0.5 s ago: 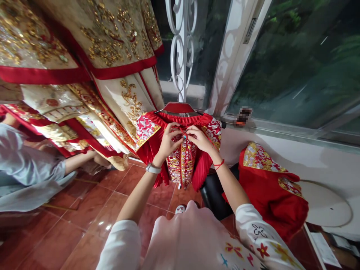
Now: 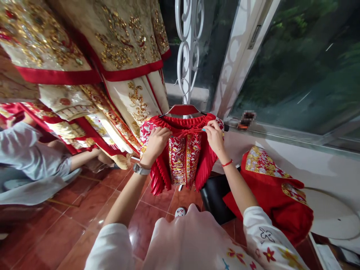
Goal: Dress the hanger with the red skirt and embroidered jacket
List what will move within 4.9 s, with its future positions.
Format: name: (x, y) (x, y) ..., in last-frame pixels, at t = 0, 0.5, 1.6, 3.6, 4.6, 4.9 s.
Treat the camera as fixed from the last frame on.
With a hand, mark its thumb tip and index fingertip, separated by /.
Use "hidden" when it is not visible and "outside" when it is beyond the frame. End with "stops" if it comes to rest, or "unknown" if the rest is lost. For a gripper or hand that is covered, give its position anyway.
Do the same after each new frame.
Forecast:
red and gold embroidered jacket: (273, 195) (273, 195) (273, 195) (283, 183) (140, 220) (137, 203)
left hand: (172, 135)/(174, 137) (163, 132)/(161, 126) unknown
right hand: (204, 129)/(201, 132) (211, 127)/(208, 123) (216, 125)/(217, 118) (313, 202)/(310, 196) (190, 210)/(186, 202) (205, 154)/(208, 145)

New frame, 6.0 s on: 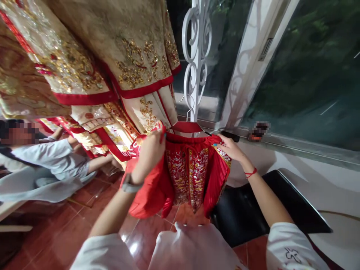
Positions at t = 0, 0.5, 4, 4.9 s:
red pleated embroidered skirt: (190, 169) (200, 166) (221, 174) (201, 186)
red and gold embroidered jacket: (147, 180) (155, 168) (182, 167) (186, 162)
red-brown clip hanger: (187, 127) (187, 125) (197, 126) (191, 124)
left hand: (162, 137)/(162, 136) (188, 169)/(179, 149) (175, 147)/(179, 138) (171, 145)/(165, 128)
right hand: (213, 144)/(211, 136) (213, 142)/(211, 137) (242, 132)/(234, 133) (208, 152)/(209, 134)

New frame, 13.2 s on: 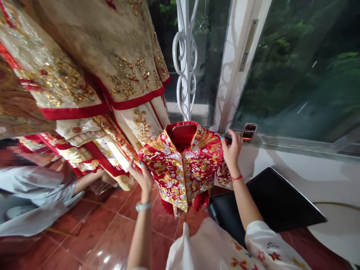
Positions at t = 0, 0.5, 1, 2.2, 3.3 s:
left hand: (146, 165)/(137, 159) (136, 147)/(138, 147) (193, 173)/(186, 168) (146, 156)/(146, 155) (170, 161)/(165, 162)
right hand: (220, 141)/(221, 137) (225, 127)/(220, 130) (187, 156)/(189, 158) (224, 134)/(223, 133) (200, 204)/(206, 207)

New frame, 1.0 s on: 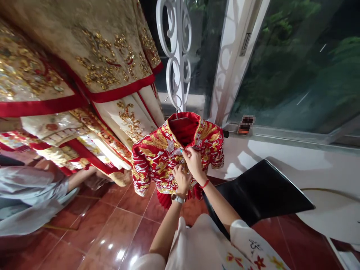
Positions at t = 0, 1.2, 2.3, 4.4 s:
left hand: (189, 170)/(182, 165) (136, 155)/(138, 153) (164, 161)/(158, 162) (158, 185)/(156, 189)
right hand: (183, 153)/(184, 156) (222, 129)/(221, 128) (197, 201)/(202, 203) unknown

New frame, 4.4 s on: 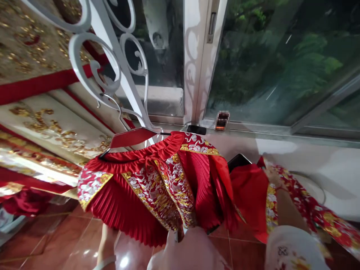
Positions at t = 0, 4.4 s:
red pleated embroidered skirt: (157, 187) (147, 169)
left hand: (117, 206)/(118, 209) (148, 167)/(141, 162)

